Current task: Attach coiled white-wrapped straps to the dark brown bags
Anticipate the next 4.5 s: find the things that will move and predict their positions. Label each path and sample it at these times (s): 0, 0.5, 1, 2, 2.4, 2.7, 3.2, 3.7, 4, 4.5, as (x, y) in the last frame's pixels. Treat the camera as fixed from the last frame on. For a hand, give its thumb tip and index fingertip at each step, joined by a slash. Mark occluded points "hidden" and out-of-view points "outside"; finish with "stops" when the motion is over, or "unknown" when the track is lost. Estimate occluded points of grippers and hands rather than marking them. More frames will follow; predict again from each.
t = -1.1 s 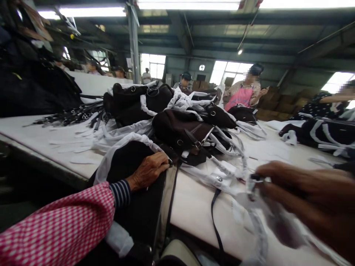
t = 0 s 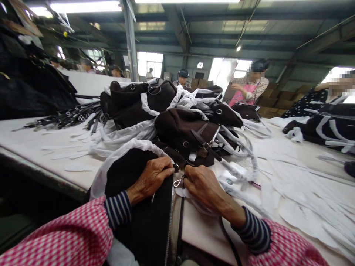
dark brown bag with open zipper and white-wrapped handles: (143, 207) (142, 204) (143, 208) (146, 218) (151, 214) stops
coiled white-wrapped strap: (201, 201) (201, 200) (200, 196) (198, 197) (207, 198) (211, 199) (208, 199) (207, 200) (211, 201) (212, 201)
left hand: (174, 168)/(170, 175) (176, 173)/(173, 177) (173, 174)/(174, 177) (181, 181)/(174, 182) (196, 159)/(187, 163) (188, 159)/(181, 163) (186, 172)/(184, 163) (185, 172)/(184, 163) (186, 173)/(183, 167) (185, 170)/(181, 172)
right hand: (188, 179)/(189, 182) (185, 178)/(187, 181) (184, 179)/(183, 179) (182, 179)/(181, 177) (187, 177)/(184, 175) (192, 179)/(188, 176) (187, 175)/(183, 172) (189, 174)/(182, 171) (191, 171)/(186, 171) (192, 171)/(188, 171)

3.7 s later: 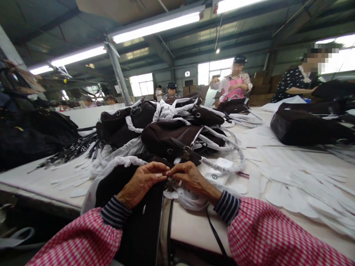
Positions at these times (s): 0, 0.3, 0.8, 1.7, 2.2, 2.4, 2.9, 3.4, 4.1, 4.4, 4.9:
dark brown bag with open zipper and white-wrapped handles: (136, 214) (136, 214) (136, 214) (136, 214) (136, 214) (136, 214) (136, 214) (136, 214) (136, 214) (136, 214) (130, 226)
left hand: (165, 176)/(166, 168) (168, 177)/(167, 172) (168, 175)/(167, 177) (169, 175)/(166, 181) (169, 176)/(166, 181) (170, 176)/(166, 182) (170, 176)/(167, 181) (170, 175)/(167, 180) (165, 181)/(164, 181) (160, 201)/(163, 201) (165, 225)/(164, 213)
right hand: (173, 177)/(167, 176) (172, 174)/(168, 175) (171, 174)/(170, 175) (169, 177)/(170, 178) (170, 177)/(170, 178) (169, 178)/(169, 179) (169, 176)/(170, 177) (169, 175)/(171, 177) (177, 173)/(177, 174) (177, 171)/(178, 172) (177, 178)/(179, 177)

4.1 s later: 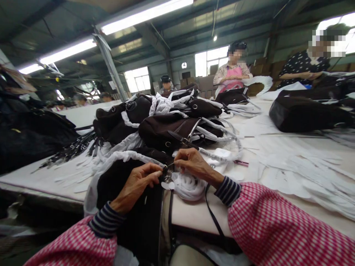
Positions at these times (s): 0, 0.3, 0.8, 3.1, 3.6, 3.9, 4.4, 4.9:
dark brown bag with open zipper and white-wrapped handles: (135, 211) (135, 211) (130, 216) hidden (98, 192) (104, 88) hidden hidden
coiled white-wrapped strap: (189, 186) (189, 186) (189, 186) hidden hidden (125, 55) hidden hidden
left hand: (163, 173)/(163, 173) (160, 192)/(162, 192) (165, 213)/(164, 203) unknown

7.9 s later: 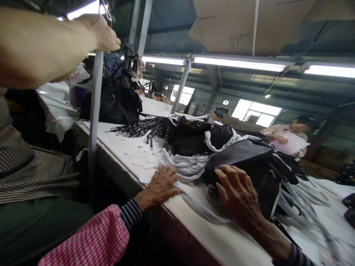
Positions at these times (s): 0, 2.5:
dark brown bag with buckle and white-wrapped handles: (247, 177) (234, 184)
left hand: (180, 192)/(179, 180) (174, 155)/(180, 155)

